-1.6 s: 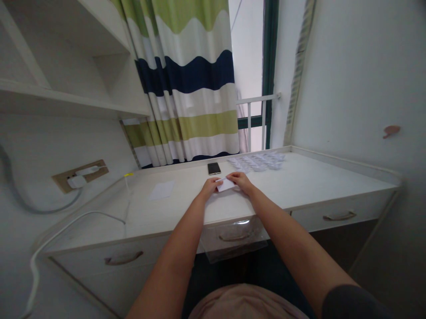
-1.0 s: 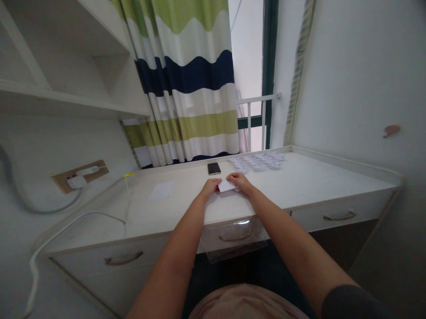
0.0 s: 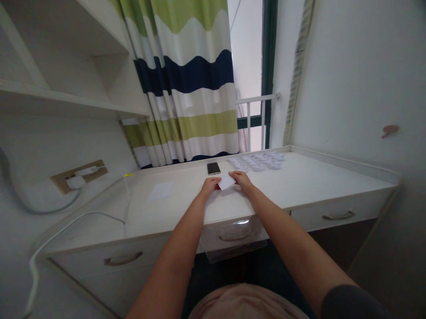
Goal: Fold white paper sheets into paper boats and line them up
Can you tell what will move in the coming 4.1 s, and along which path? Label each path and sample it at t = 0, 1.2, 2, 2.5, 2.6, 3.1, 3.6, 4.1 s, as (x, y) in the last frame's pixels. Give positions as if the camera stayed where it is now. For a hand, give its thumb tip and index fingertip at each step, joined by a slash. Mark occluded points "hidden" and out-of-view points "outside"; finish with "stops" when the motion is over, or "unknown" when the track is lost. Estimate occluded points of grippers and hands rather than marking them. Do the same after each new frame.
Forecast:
white paper sheet: (226, 183) (226, 183) (224, 185) (222, 184) (222, 184) (219, 186) (214, 186) (213, 186)
left hand: (223, 177)/(222, 180) (228, 182)/(225, 181) (221, 183)/(221, 178) (219, 177)/(219, 179) (219, 177)/(219, 179) (216, 178)/(216, 179) (214, 176)/(214, 178) (213, 175)/(213, 177)
right hand: (228, 173)/(229, 177) (227, 172)/(228, 176) (228, 179)/(225, 176) (224, 180)/(224, 180) (224, 179)/(225, 180) (222, 179)/(220, 180) (220, 182)/(213, 181) (217, 183)/(214, 180)

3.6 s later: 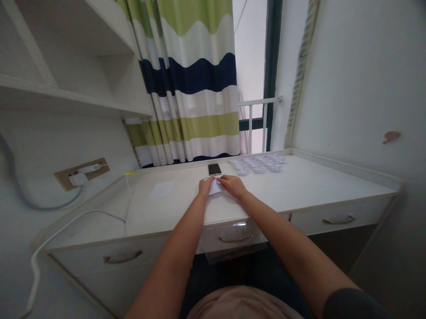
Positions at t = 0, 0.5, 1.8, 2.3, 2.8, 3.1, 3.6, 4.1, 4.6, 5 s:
white paper sheet: (215, 187) (214, 187) (222, 186) (222, 187) (224, 187) (224, 188) (225, 184) (224, 183) (222, 182) (220, 181)
left hand: (215, 177)/(215, 178) (215, 176)/(214, 178) (222, 180)/(220, 178) (223, 181)/(221, 179) (225, 183)/(223, 178) (226, 184)/(224, 177) (228, 186)/(224, 178) (226, 184)/(223, 178) (223, 182)/(220, 176) (222, 180)/(218, 175)
right hand: (221, 183)/(215, 182) (219, 184)/(215, 181) (224, 179)/(224, 181) (223, 181)/(223, 182) (224, 179)/(224, 181) (225, 179)/(225, 181) (226, 176)/(227, 180) (226, 176)/(227, 180) stops

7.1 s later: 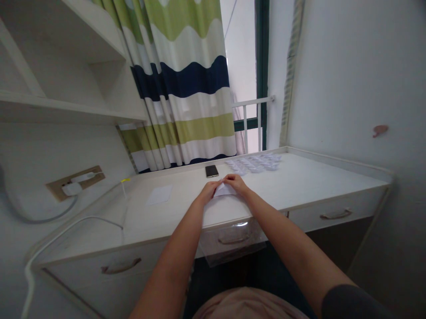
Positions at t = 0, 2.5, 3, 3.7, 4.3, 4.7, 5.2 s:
white paper sheet: (224, 190) (225, 192) (225, 192) (225, 192) (226, 186) (227, 190) (218, 183)

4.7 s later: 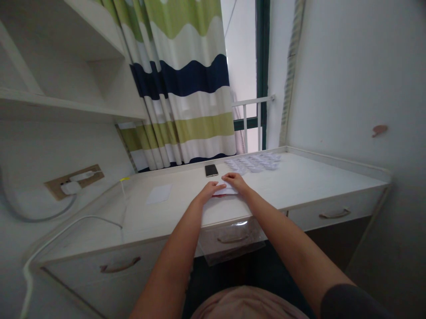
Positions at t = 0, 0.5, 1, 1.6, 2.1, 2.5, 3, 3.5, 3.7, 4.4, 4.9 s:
white paper sheet: (226, 190) (217, 182) (217, 183) (217, 184) (220, 183) (221, 181) stops
left hand: (227, 185)/(224, 189) (221, 182)/(216, 176) (218, 180)/(218, 179) (217, 180)/(217, 180) (219, 177)/(221, 179) (221, 179)/(221, 180) (219, 178)/(219, 179) (216, 176)/(217, 178) (216, 176)/(216, 178) (219, 178)/(218, 178) (219, 178)/(218, 173)

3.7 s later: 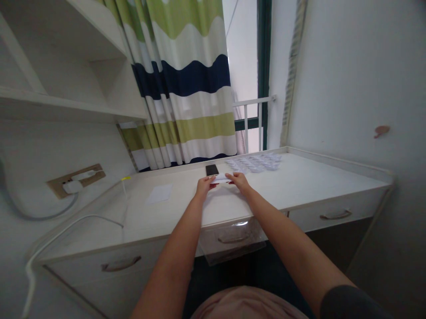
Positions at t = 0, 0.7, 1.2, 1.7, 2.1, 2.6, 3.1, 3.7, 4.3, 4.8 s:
right hand: (224, 174)/(227, 179) (223, 179)/(224, 179) (224, 178)/(225, 174) (225, 176)/(224, 173) (227, 176)/(227, 172) (221, 183)/(223, 179) (228, 175)/(226, 170) (228, 178)/(227, 176) (224, 180)/(225, 177) (224, 180)/(224, 177)

